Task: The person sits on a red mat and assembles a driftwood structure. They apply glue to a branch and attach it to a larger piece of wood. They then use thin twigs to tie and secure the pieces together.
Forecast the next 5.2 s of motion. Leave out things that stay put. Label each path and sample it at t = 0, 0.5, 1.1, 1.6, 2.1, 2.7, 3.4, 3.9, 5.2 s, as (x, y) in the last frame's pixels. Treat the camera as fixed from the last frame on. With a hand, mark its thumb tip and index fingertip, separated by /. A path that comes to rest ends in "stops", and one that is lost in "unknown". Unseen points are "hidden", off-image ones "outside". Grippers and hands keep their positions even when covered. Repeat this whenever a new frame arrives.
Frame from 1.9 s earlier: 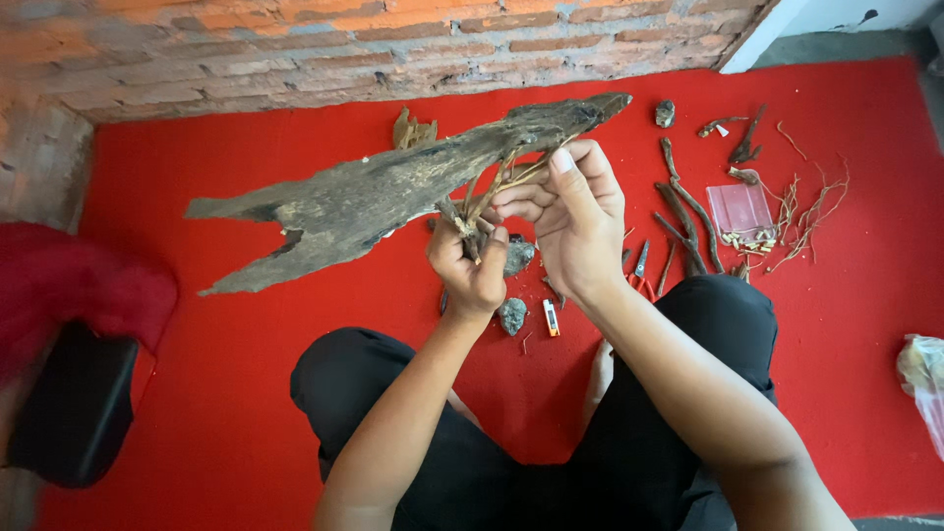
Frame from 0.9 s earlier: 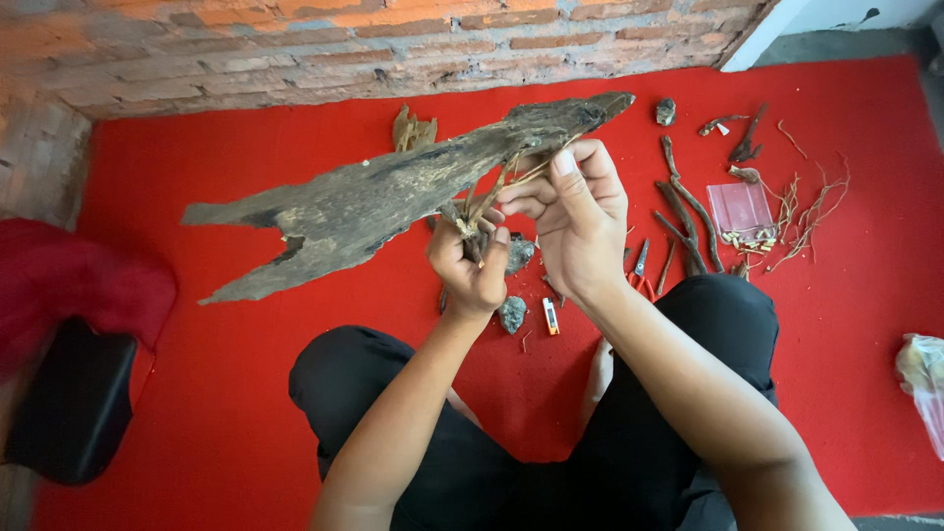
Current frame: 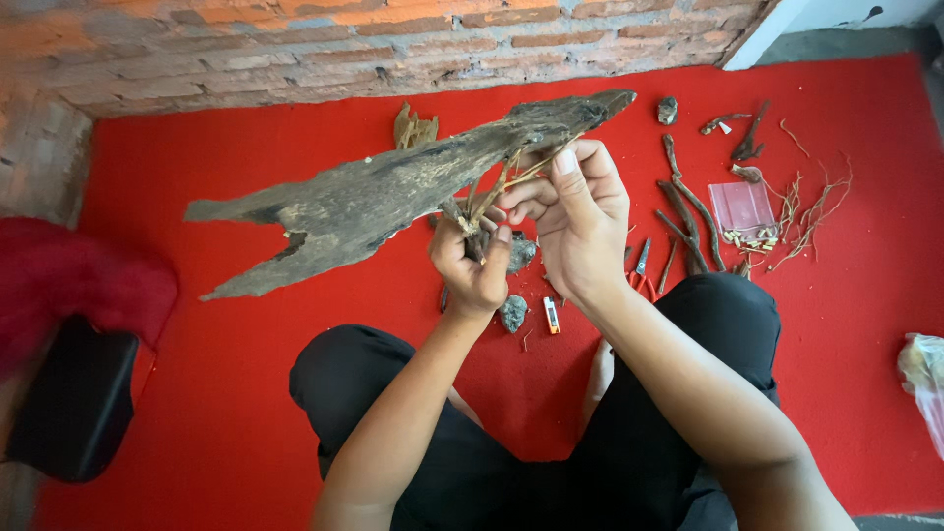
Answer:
driftwood slab with attached branch: (406, 187) (390, 165) (387, 164) (384, 168) (393, 169) (394, 170) (395, 168) (394, 171) (415, 184)
thin tan twig: (534, 167) (518, 173) (505, 198) (496, 201) (501, 195) (511, 193) (512, 187) (516, 189) (527, 160)
left hand: (500, 224)/(491, 221) (485, 206)/(482, 195) (473, 199)/(478, 194) (475, 194)/(475, 198) (484, 190)/(478, 203) (467, 200)/(484, 189) (481, 198)/(484, 193) (484, 197)/(483, 192) (502, 224)/(499, 237)
right hand: (566, 159)/(558, 156) (542, 169)/(549, 163) (520, 197)/(530, 191) (483, 217)/(490, 202) (501, 207)/(500, 195) (519, 198)/(521, 185) (525, 191)/(525, 175) (508, 195)/(511, 186) (522, 174)/(523, 170)

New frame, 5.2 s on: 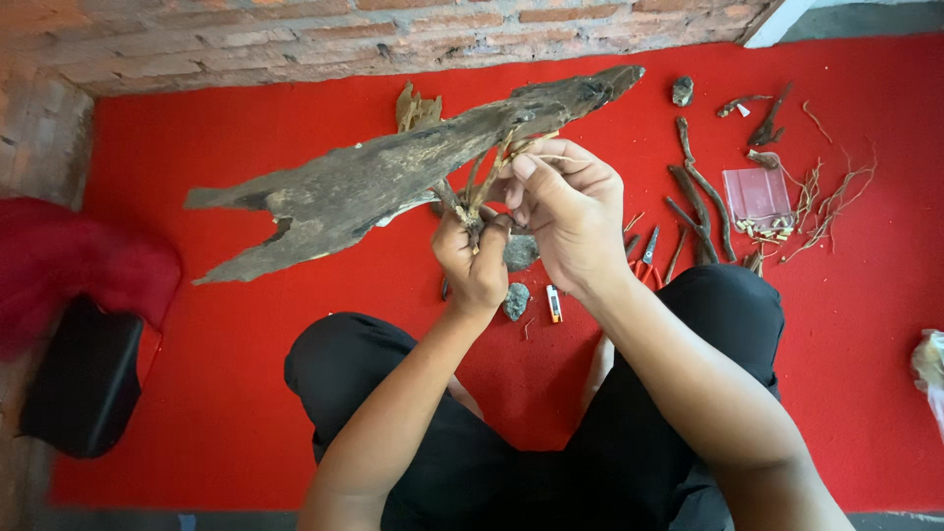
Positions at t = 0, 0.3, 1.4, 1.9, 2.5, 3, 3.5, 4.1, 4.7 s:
driftwood slab with attached branch: (409, 170) (408, 172) (416, 160) (419, 160) (417, 160) (419, 161) (423, 158) (422, 159) (402, 137)
thin tan twig: (524, 146) (524, 146) (524, 150) (528, 148) (523, 150) (523, 150) (523, 152) (523, 150) (554, 147)
left hand: (499, 213)/(496, 227) (499, 211)/(493, 228) (509, 216)/(504, 228) (506, 218)/(504, 215) (503, 217)/(503, 217) (504, 214)/(503, 219) (508, 218)/(510, 230) (506, 220)/(505, 231) (471, 206)/(479, 192)
right hand: (519, 161)/(520, 156) (520, 160)/(520, 158) (518, 162)/(518, 162) (520, 163)/(520, 164) (518, 164)/(515, 166) (517, 165)/(517, 167) (515, 165)/(515, 167) (515, 164)/(515, 168) (544, 163)/(541, 165)

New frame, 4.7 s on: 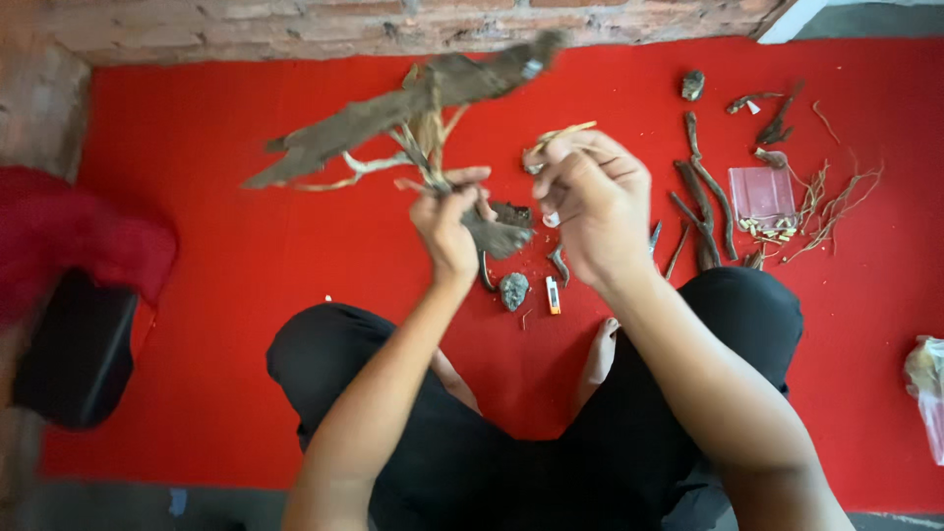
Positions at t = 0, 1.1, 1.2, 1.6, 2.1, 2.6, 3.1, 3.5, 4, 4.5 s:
driftwood slab with attached branch: (409, 115) (476, 185) (474, 183) (440, 187) (464, 177) (467, 175) (472, 167) stops
thin tan twig: (565, 133) (686, 121) (687, 120) (677, 122) (677, 123) (662, 119) (652, 113) (600, 153) (540, 204) (516, 200)
left hand: (476, 192)/(484, 177) (503, 222)/(506, 212) (501, 222)/(503, 211) (471, 221)/(476, 216) (487, 214)/(485, 217) (482, 214)/(479, 222) (485, 215)/(467, 207) (479, 128)/(481, 117) (535, 204)/(536, 196) (506, 191)/(514, 192)
right hand: (553, 149)/(550, 151) (679, 136)/(678, 135) (680, 137)/(677, 137) (673, 136)/(663, 134) (669, 141)/(662, 141) (653, 131)/(647, 125) (639, 126)/(638, 128) (580, 173)/(583, 168) (536, 228)/(532, 219) (515, 215)/(515, 213)

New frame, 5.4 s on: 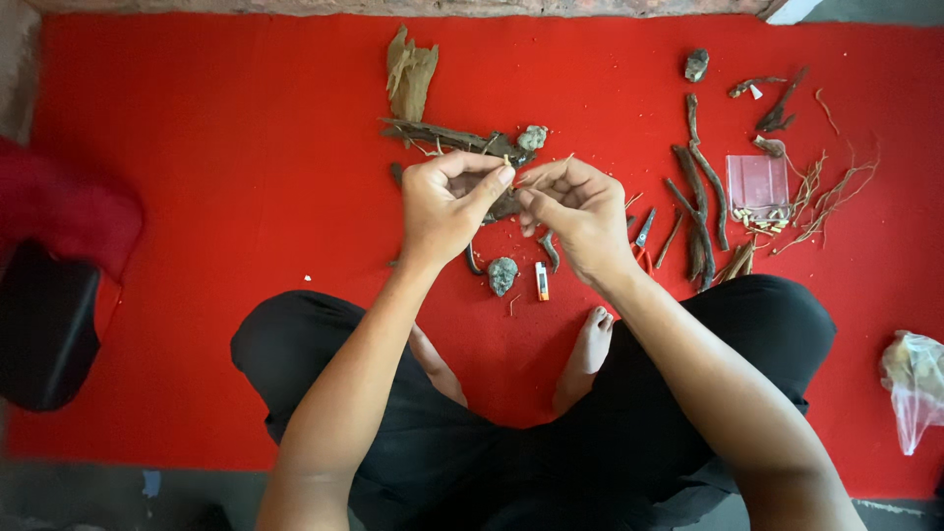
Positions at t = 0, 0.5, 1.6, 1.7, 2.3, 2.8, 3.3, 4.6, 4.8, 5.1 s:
thin tan twig: (509, 167) (515, 172) (513, 175) (515, 178) (532, 185) (534, 179) (535, 192) (516, 181) stops
left hand: (509, 170)/(503, 162) (515, 177)/(510, 170) (514, 175)/(511, 168) (516, 177)/(511, 171) (533, 184)/(527, 177) (534, 179)/(531, 173) (535, 177)/(530, 192) (523, 169)/(516, 171) (522, 169)/(512, 169) (520, 168)/(508, 166)
right hand: (521, 195)/(525, 182) (521, 196)/(520, 187) (551, 205)/(544, 202) (568, 216)/(568, 212) (553, 204)/(549, 199) (545, 197)/(543, 191) (539, 205)/(534, 210) (597, 212)/(591, 213) (581, 226)/(578, 230) (579, 235)/(579, 240)

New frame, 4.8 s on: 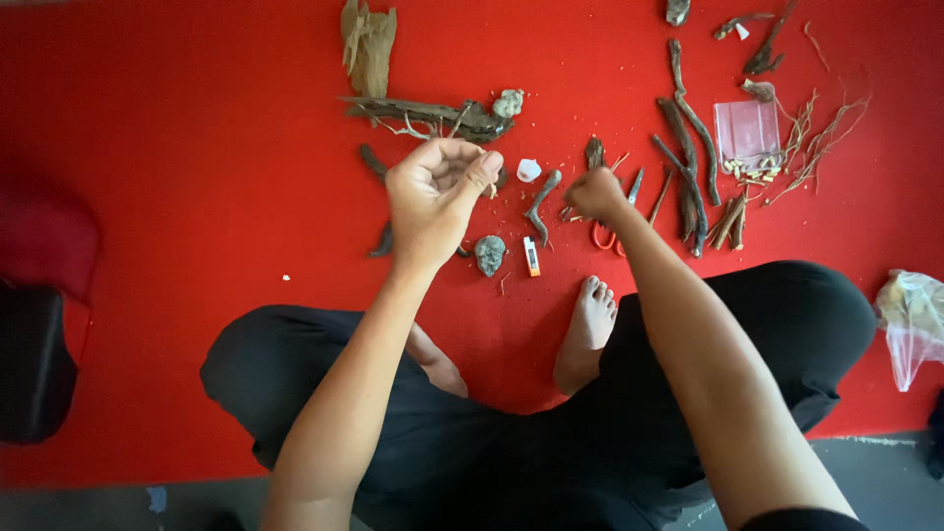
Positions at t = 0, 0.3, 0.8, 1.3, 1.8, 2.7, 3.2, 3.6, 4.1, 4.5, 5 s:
thin tan twig: (488, 170) (490, 169) (493, 159) (493, 164) (491, 163) (495, 172) (500, 179) (497, 181) (492, 182) (501, 179) (511, 181)
left hand: (497, 154)/(486, 154) (493, 153)/(481, 150) (498, 147)/(489, 147) (499, 152)/(490, 149) (493, 154)/(485, 149) (496, 160)/(489, 166) (499, 169)/(494, 177) (500, 172)/(497, 184) (490, 166)/(488, 170) (499, 168)/(491, 170) (511, 178)/(506, 185)
right hand: (567, 197)/(563, 201) (565, 205)/(565, 210) (581, 229)/(582, 228) (594, 241)/(593, 240) (583, 200)/(587, 206) (501, 193)/(499, 191) (503, 195)/(500, 197) (509, 193)/(499, 196) (511, 190)/(497, 185) (508, 193)/(498, 192) (524, 182)/(513, 191)

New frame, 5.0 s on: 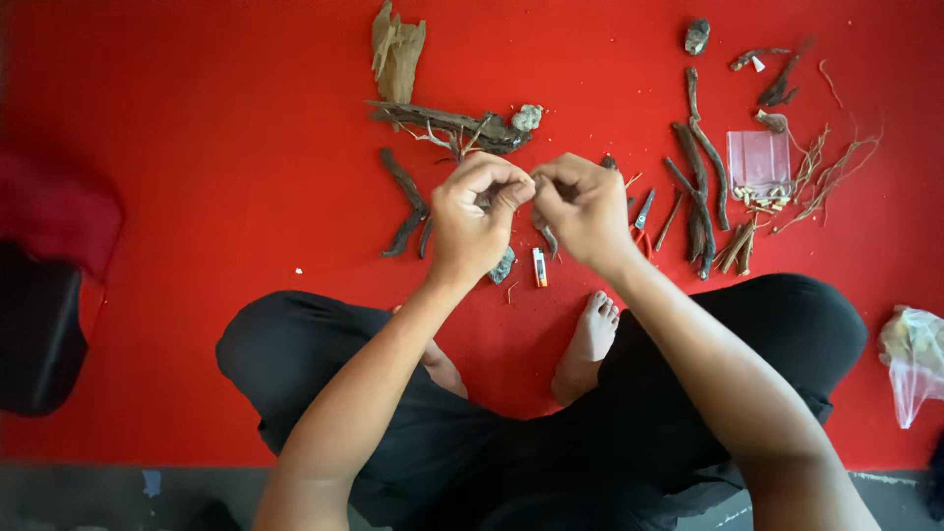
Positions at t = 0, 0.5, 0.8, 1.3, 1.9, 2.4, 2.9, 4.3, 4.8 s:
driftwood slab with attached branch: (450, 124) (450, 124) (450, 124) (450, 124) (450, 124) (449, 126) (445, 60) (432, 99) (434, 100)
thin tan twig: (533, 181) (520, 182) (517, 183) (516, 184) (561, 132) (576, 129) (583, 108) (545, 99) (545, 99)
left hand: (534, 178)/(528, 184) (515, 167)/(514, 171) (507, 160)/(511, 162) (510, 159)/(510, 157) (461, 160)/(463, 171) (468, 169)/(472, 176) (479, 131)/(480, 122) (511, 176)/(512, 170) (513, 179)/(515, 171)
right hand: (544, 184)/(533, 192) (527, 181)/(521, 192) (535, 179)/(521, 192) (529, 191)/(516, 198) (554, 160)/(553, 146) (568, 150)/(564, 138) (573, 126)/(569, 117) (526, 117)/(529, 102) (526, 119)/(531, 103)

